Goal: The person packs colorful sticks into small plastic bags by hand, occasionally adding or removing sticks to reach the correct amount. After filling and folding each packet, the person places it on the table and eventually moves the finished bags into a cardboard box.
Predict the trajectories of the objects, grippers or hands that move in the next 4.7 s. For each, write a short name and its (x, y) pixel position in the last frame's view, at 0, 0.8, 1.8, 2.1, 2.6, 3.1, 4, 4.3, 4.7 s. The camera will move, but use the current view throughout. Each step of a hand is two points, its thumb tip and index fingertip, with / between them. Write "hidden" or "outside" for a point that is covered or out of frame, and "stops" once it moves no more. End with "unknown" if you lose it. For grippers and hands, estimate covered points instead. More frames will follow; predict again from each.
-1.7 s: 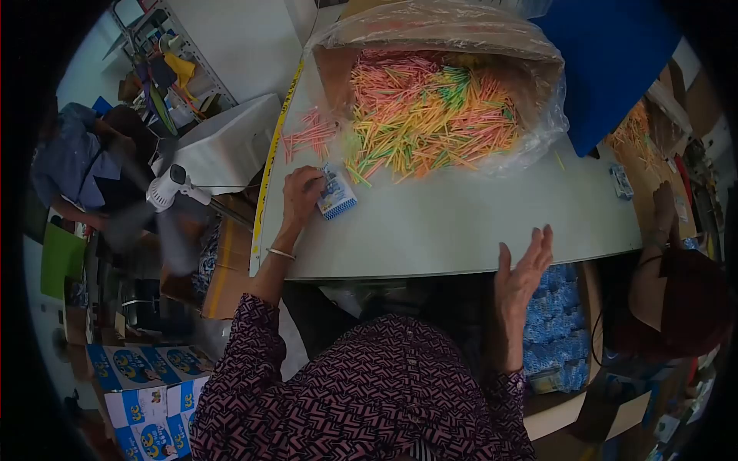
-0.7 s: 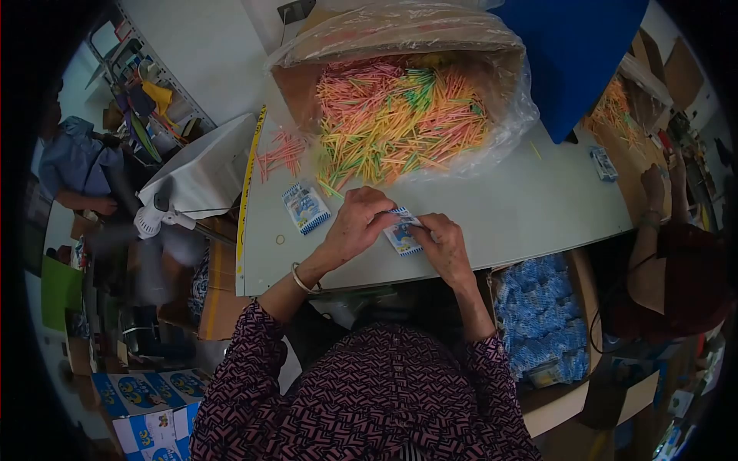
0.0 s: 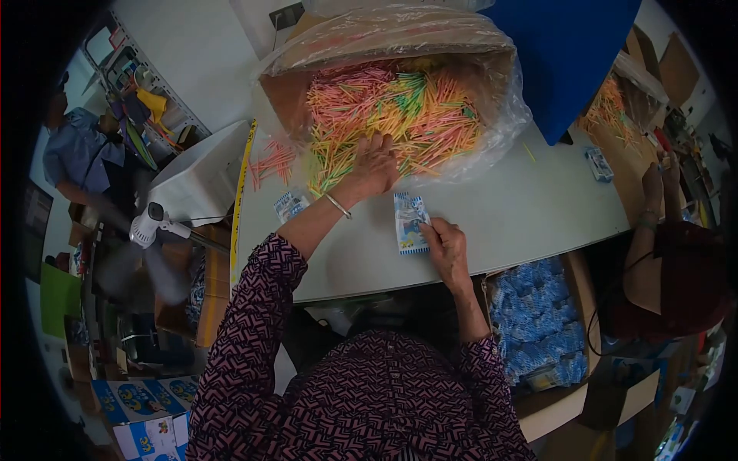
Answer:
small blue and white plastic bag: (412, 222) (423, 213) (441, 206) (440, 208) (439, 206) (440, 170) (432, 170) (429, 180) (414, 209)
bunch of colorful sticks: hidden hidden hidden hidden (352, 143) (398, 164) (399, 175) (386, 161) (392, 157)
left hand: (394, 172)/(386, 162) (384, 142)/(376, 141) (359, 184)/(375, 171) (354, 181)/(376, 165) (368, 159)/(369, 147) (404, 157)/(414, 158) (415, 170)/(419, 160) (381, 138)/(389, 144) (390, 131)/(404, 141)
right hand: (423, 227)/(429, 231) (432, 219)/(431, 226) (448, 212)/(440, 219) (447, 214)/(440, 220) (446, 214)/(438, 216) (445, 178)/(438, 167) (436, 174)/(432, 168) (432, 183)/(429, 183) (419, 212)/(414, 216)

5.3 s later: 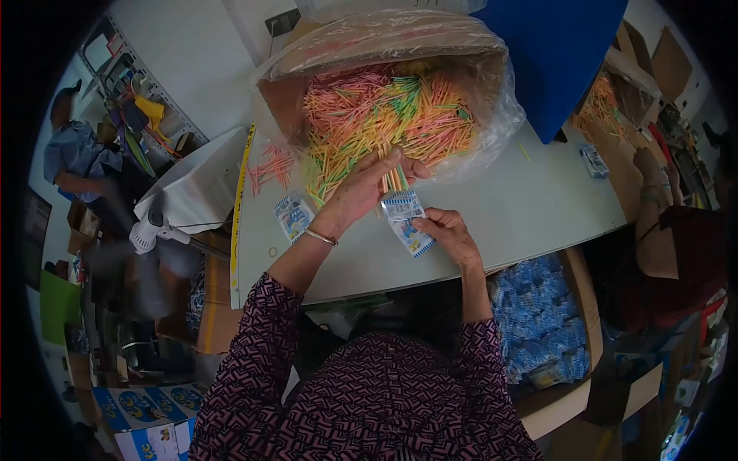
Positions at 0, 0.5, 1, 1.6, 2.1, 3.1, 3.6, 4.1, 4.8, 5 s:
small blue and white plastic bag: (407, 221) (411, 221) (411, 216) (415, 218) (411, 219) (437, 216) (425, 220) stops
bunch of colorful sticks: (393, 179) (393, 181) (410, 215) hidden hidden hidden hidden hidden hidden hidden
single pale orange stick: hidden hidden hidden hidden hidden (397, 172) (424, 186) hidden hidden hidden
left hand: (395, 146)/(415, 165) (393, 164)/(406, 177) (405, 188)/(415, 182) (411, 209)/(415, 192) (413, 210)/(413, 180) (401, 169)/(404, 155) (419, 176)/(419, 168) (425, 210)/(428, 201) (423, 209)/(423, 184) (423, 211)/(421, 185)
right hand: (415, 221)/(410, 224) (417, 221)/(412, 225) (419, 215)/(413, 216) (413, 225)/(409, 223) (410, 229)/(407, 226) (432, 223)/(431, 226) (425, 226)/(420, 227) (424, 228)/(416, 225) (428, 225)/(422, 219) (426, 225)/(421, 218)

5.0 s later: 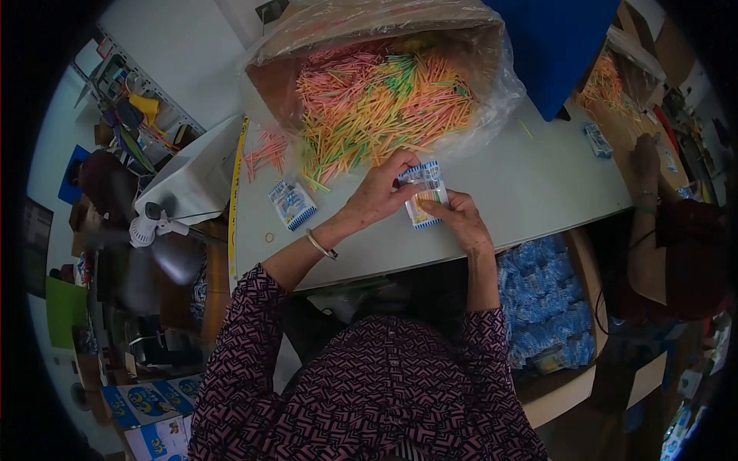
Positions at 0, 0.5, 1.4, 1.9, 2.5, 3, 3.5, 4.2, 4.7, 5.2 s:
small blue and white plastic bag: (423, 194) (488, 179) (515, 188) stops
small blue and white plastic bag: hidden hidden (294, 202) (267, 199) (372, 205) (383, 199) (380, 198) (390, 189) (431, 151) (440, 138)
bunch of colorful sticks: hidden hidden hidden hidden hidden hidden hidden (327, 109) (372, 108) (399, 131)
left hand: (419, 189)/(417, 163) (321, 186)/(319, 166) (282, 193)/(278, 187) (260, 189)/(258, 185) (363, 202)/(361, 188) (375, 174)/(369, 169) (367, 131)/(352, 117) (347, 122)/(343, 117) (380, 100)/(387, 110) (416, 141)/(414, 129)
right hand: (424, 204)/(419, 197) (487, 190)/(482, 183) (396, 209)/(405, 184) (389, 207)/(399, 186) (381, 217)/(382, 207) (395, 205)/(399, 203) (394, 203)/(400, 204) (400, 197)/(404, 203) (431, 159)/(424, 154) (437, 145)/(426, 134)

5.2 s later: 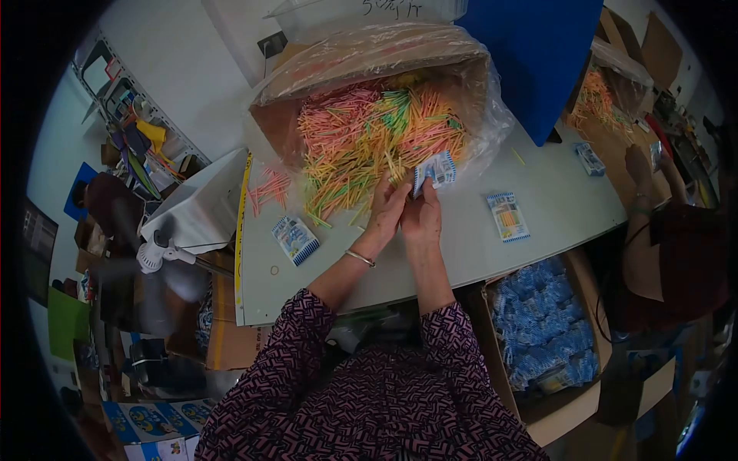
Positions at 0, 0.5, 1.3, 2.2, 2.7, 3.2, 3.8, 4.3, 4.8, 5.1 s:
small blue and white plastic bag: (434, 173) (429, 171) (402, 222) (401, 228) (406, 221) (411, 213) (394, 219) (402, 228) (400, 230) (408, 226)
bunch of colorful sticks: (394, 168) (380, 172) (387, 179) (387, 192) (403, 224) hidden hidden hidden hidden hidden
left hand: (410, 178)/(409, 166) (386, 167)/(395, 162) (389, 161)/(404, 167) (389, 186)/(407, 194) (399, 197)/(406, 185) (346, 204)/(360, 202) (366, 212)/(358, 190) (405, 222)/(403, 206) (401, 227)/(406, 202) (403, 222)/(408, 194)
right hand: (431, 180)/(421, 169) (435, 177)/(434, 167) (406, 226)/(402, 227) (404, 233)/(398, 231) (410, 223)/(404, 220) (417, 217)/(410, 214) (403, 224)/(397, 218) (404, 235)/(398, 232) stops

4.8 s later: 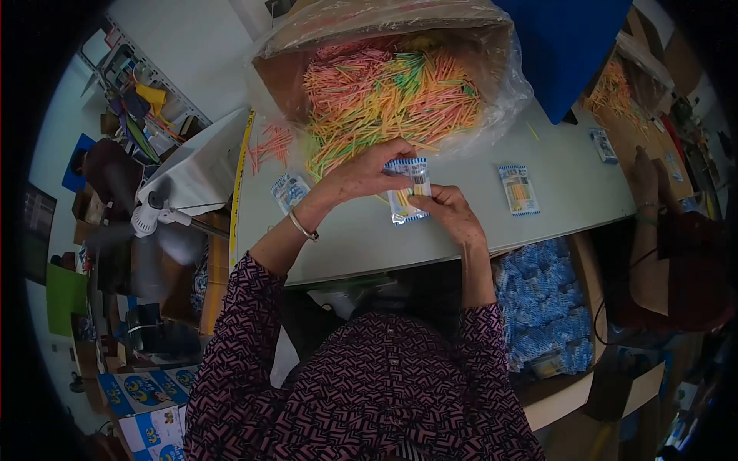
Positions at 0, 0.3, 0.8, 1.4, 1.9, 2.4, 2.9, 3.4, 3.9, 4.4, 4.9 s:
small blue and white plastic bag: (408, 190) (416, 187) (421, 185) (421, 188) (516, 191) stops
small blue and white plastic bag: hidden hidden hidden hidden (296, 198) (300, 198) (311, 196) (375, 212) (383, 210) (401, 198) (401, 199)
left hand: (409, 188)/(415, 162) (411, 184)/(418, 154) (413, 186)/(420, 155) (427, 183)/(429, 157) (293, 188)/(289, 172) (292, 191)/(286, 183) (301, 187)/(297, 183) (367, 199)/(364, 186) (368, 192)/(364, 185) (345, 156)/(332, 148) (305, 139)/(310, 142)
right hand: (411, 200)/(405, 197) (413, 202)/(408, 196) (419, 198)/(414, 191) (421, 196)/(415, 191) (519, 207)/(522, 200) (463, 196)/(478, 171) (379, 207)/(386, 196) (385, 216)/(383, 212) (393, 210)/(395, 208) (411, 202)/(421, 206) (411, 203)/(420, 205)

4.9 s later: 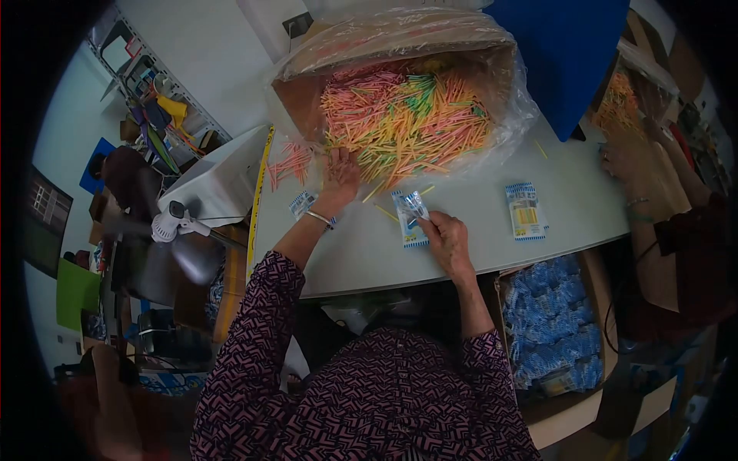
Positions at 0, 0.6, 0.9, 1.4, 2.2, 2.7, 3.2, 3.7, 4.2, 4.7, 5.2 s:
small blue and white plastic bag: (412, 218) (442, 177) (452, 165) (445, 161) (422, 202) (421, 208) (420, 209) (435, 187) (440, 186) (423, 203) (419, 207)
bunch of colorful sticks: (341, 157) (385, 149) (412, 162) (407, 169) (399, 151) (409, 170) (413, 175) (430, 191) hidden hidden hidden
single yellow-orange stick: hidden hidden hidden hidden hidden hidden hidden hidden hidden (392, 163) (408, 179)
left hand: (322, 159)/(326, 162) (391, 145)/(397, 155) (419, 168)/(429, 165) (421, 174)/(418, 159) (392, 127)/(404, 133) (409, 146)/(431, 164) (409, 160)/(431, 174) (376, 184)/(372, 179) (385, 177)/(379, 173) (367, 162)/(366, 158) (384, 177)/(398, 171)
right hand: (422, 222)/(430, 224) (445, 182)/(437, 177) (446, 170)/(439, 162) (443, 166)/(438, 159) (429, 204)/(423, 204) (428, 209)/(420, 208) (426, 211)/(418, 207) (439, 192)/(433, 190) (444, 190)/(436, 189) (429, 204)/(422, 203) (425, 211)/(418, 206)

